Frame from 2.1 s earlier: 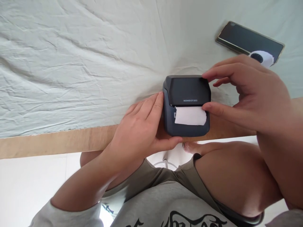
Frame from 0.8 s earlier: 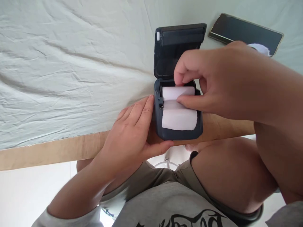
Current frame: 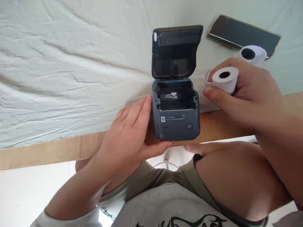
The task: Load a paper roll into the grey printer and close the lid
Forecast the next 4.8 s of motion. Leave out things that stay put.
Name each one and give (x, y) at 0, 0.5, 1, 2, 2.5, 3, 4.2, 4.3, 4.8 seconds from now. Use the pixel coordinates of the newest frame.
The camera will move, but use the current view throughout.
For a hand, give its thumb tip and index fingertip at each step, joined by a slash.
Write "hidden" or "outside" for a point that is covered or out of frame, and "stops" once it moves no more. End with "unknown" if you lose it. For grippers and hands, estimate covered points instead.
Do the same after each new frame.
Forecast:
white paper roll with narrow core: (223, 81) (214, 76) (207, 78) (211, 79) stops
white paper roll with wide core: (247, 58) (247, 58) (247, 58) (247, 58) (240, 61) hidden (174, 101) stops
left hand: (166, 138)/(153, 97) (167, 138)/(154, 96) (166, 138)/(154, 96) (166, 137)/(152, 96) (168, 137)/(153, 97) (169, 141)/(156, 95) (170, 140)/(164, 97) (169, 140)/(173, 112) (167, 138)/(172, 121)
right hand: (195, 86)/(203, 84) (199, 84)/(205, 60) (197, 90)/(194, 57) unknown

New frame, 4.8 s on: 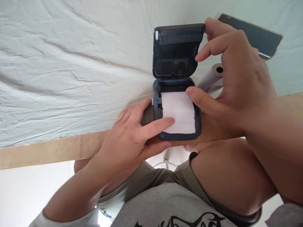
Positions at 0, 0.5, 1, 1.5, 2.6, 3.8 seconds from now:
left hand: (167, 138)/(172, 120) (166, 139)/(172, 122) (164, 138)/(166, 102) (161, 136)/(166, 104) (171, 139)/(161, 99) (168, 139)/(156, 97)
right hand: (188, 88)/(190, 63) (218, 90)/(204, 91) (209, 108)/(186, 97) unknown

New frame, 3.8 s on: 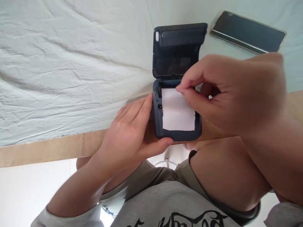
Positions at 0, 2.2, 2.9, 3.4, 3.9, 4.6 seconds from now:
white paper roll with wide core: (177, 98) (243, 63) (260, 47) stops
right hand: (191, 80)/(178, 89) (230, 73)/(218, 49) (206, 79)/(205, 65) (200, 82)/(200, 61) (199, 83)/(209, 57) (202, 88)/(203, 68)

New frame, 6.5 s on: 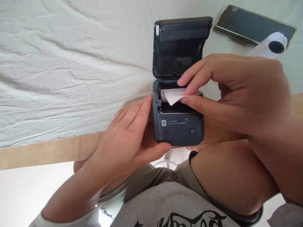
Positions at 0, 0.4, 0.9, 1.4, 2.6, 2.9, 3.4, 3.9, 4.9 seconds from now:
white paper roll with narrow core: (178, 96) (176, 102) (178, 102) hidden hidden hidden hidden hidden (178, 100)
left hand: (171, 146)/(158, 95) (168, 141)/(173, 113) (168, 141)/(174, 125) (166, 141)/(173, 127) (175, 152)/(159, 93) (174, 146)/(160, 95) (173, 143)/(159, 95) (172, 141)/(162, 98) (175, 145)/(160, 90)
right hand: (179, 94)/(182, 102) (181, 120)/(185, 128) (206, 80)/(201, 86) (207, 74)/(203, 60) (189, 95)/(180, 78) (197, 98)/(182, 75) (197, 102)/(182, 77) (194, 117)/(180, 72) (195, 73)/(212, 87)

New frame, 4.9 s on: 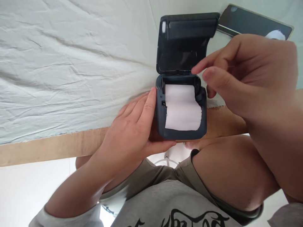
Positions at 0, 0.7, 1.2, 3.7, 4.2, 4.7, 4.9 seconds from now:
white paper roll with narrow core: (180, 95) (180, 96) (269, 43) (217, 70) stops
white paper roll with wide core: (275, 36) (275, 36) hidden (253, 56) (246, 58) (232, 63) (224, 67)
right hand: (198, 67)/(215, 81) (180, 97)/(176, 86) (279, 15)/(227, 57) (213, 74)/(228, 47) (214, 69)/(223, 55) unknown

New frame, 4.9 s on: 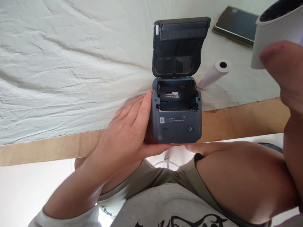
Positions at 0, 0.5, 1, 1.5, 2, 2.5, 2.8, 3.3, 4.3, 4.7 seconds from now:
white paper roll with wide core: (214, 73) (182, 87) (178, 85) (175, 93) (175, 94) (175, 99) (175, 98) (174, 99) (177, 100) hidden
left hand: (174, 146)/(158, 87) (170, 145)/(158, 88) (173, 146)/(158, 90) (171, 146)/(157, 89) (171, 146)/(158, 89) (171, 148)/(158, 89) (173, 147)/(161, 89) (174, 146)/(163, 87) (167, 140)/(174, 121) (167, 141)/(174, 120)

